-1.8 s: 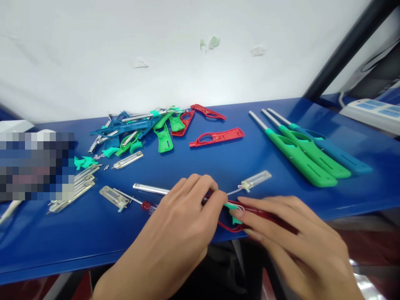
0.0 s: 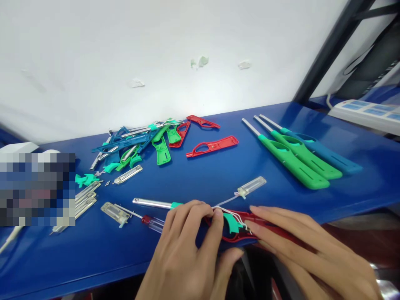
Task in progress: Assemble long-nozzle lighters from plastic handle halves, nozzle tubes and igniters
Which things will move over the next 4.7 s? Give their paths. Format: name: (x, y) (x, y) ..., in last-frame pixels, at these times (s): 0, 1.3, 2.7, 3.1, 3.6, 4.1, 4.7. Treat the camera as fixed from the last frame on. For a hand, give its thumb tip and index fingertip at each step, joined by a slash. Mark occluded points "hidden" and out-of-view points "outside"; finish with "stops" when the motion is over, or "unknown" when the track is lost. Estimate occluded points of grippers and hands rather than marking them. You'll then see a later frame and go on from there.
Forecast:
red lighter body with metal nozzle and green trigger: (230, 223) (231, 220) (228, 211) stops
clear fuel tank with thin tube: (252, 186) (252, 186) (252, 186) (261, 193) (260, 204) stops
left hand: (229, 239)/(226, 219) (230, 241)/(238, 236) (196, 200)/(214, 200) (189, 203)/(213, 200) (190, 203)/(217, 201) (189, 206)/(217, 202) (204, 211)/(220, 208)
right hand: (277, 253)/(252, 229) (272, 234)/(257, 211) (250, 190)/(240, 180) (273, 195)/(253, 194) (276, 216)/(252, 208) (280, 220)/(252, 208) (281, 217)/(253, 208)

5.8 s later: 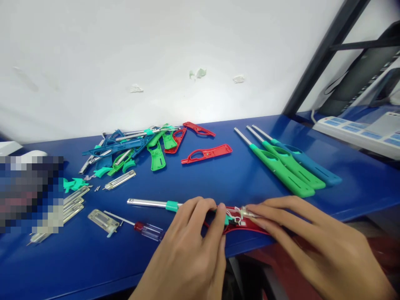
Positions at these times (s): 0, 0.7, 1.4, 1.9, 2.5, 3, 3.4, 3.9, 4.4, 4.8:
red lighter body with metal nozzle and green trigger: (229, 219) (231, 218) (234, 220) (224, 218) (223, 217) (220, 217) stops
left hand: (215, 233)/(230, 210) (219, 235)/(229, 220) (219, 234)/(233, 213) (215, 231)/(234, 209) (215, 234)/(233, 219) (220, 230)/(233, 213) (216, 231)/(232, 214) (214, 234)/(233, 214) (216, 235)/(234, 217) (217, 236)/(234, 217)
right hand: (269, 225)/(247, 216) (273, 219)/(253, 210) (267, 204)/(261, 208) (266, 205)/(261, 213) (260, 205)/(254, 214) (263, 217)/(252, 214) (273, 211)/(254, 208) (271, 210)/(253, 208) (270, 209)/(251, 208) (269, 210)/(248, 209)

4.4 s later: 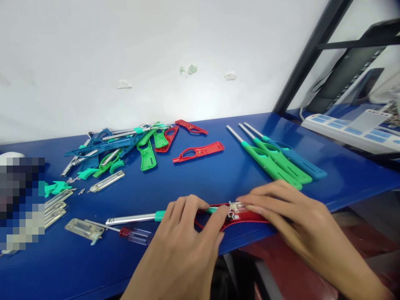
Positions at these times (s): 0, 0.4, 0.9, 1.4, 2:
red lighter body with metal nozzle and green trigger: (211, 215) (210, 215) (214, 224) stops
clear fuel tank with thin tube: (244, 207) (244, 208) (245, 227) stops
left hand: (207, 235)/(225, 215) (208, 236)/(225, 216) (202, 238)/(225, 222) (203, 245)/(229, 228) (199, 245)/(226, 235)
right hand: (259, 206)/(241, 206) (259, 208)/(238, 207) (265, 243)/(239, 226) (267, 242)/(240, 234) (265, 246)/(241, 232)

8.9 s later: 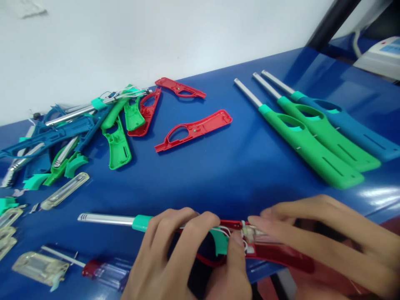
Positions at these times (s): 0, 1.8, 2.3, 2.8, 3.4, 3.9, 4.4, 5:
red plastic handle half: (195, 130) (195, 130) (195, 130) (195, 130) (177, 110) (192, 146) (234, 206) (239, 228)

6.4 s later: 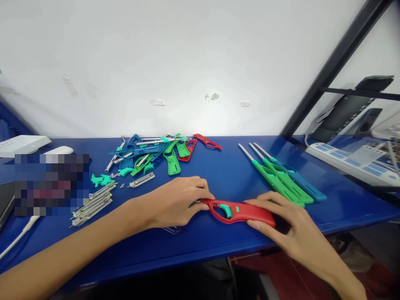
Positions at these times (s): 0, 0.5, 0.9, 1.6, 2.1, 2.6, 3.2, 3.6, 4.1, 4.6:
red plastic handle half: (239, 212) (238, 210) (241, 211) (241, 211) (241, 211) (240, 210) (239, 210) (240, 208) (241, 207) (252, 186)
left hand: (207, 206)/(214, 205) (207, 204)/(214, 203) (209, 206)/(215, 204) (210, 204)/(217, 202) (210, 204)/(217, 202) (209, 205)/(217, 202) (208, 206)/(216, 202) (207, 203)/(217, 201) (210, 204)/(216, 200) (212, 193)/(218, 188)
right hand: (249, 220)/(243, 206) (250, 218)/(243, 204) (251, 218)/(245, 205) (252, 219)/(244, 203) (252, 218)/(243, 203) (251, 216)/(242, 202) (251, 217)/(243, 202) (251, 215)/(242, 200) (253, 211)/(245, 200) (272, 192)/(262, 189)

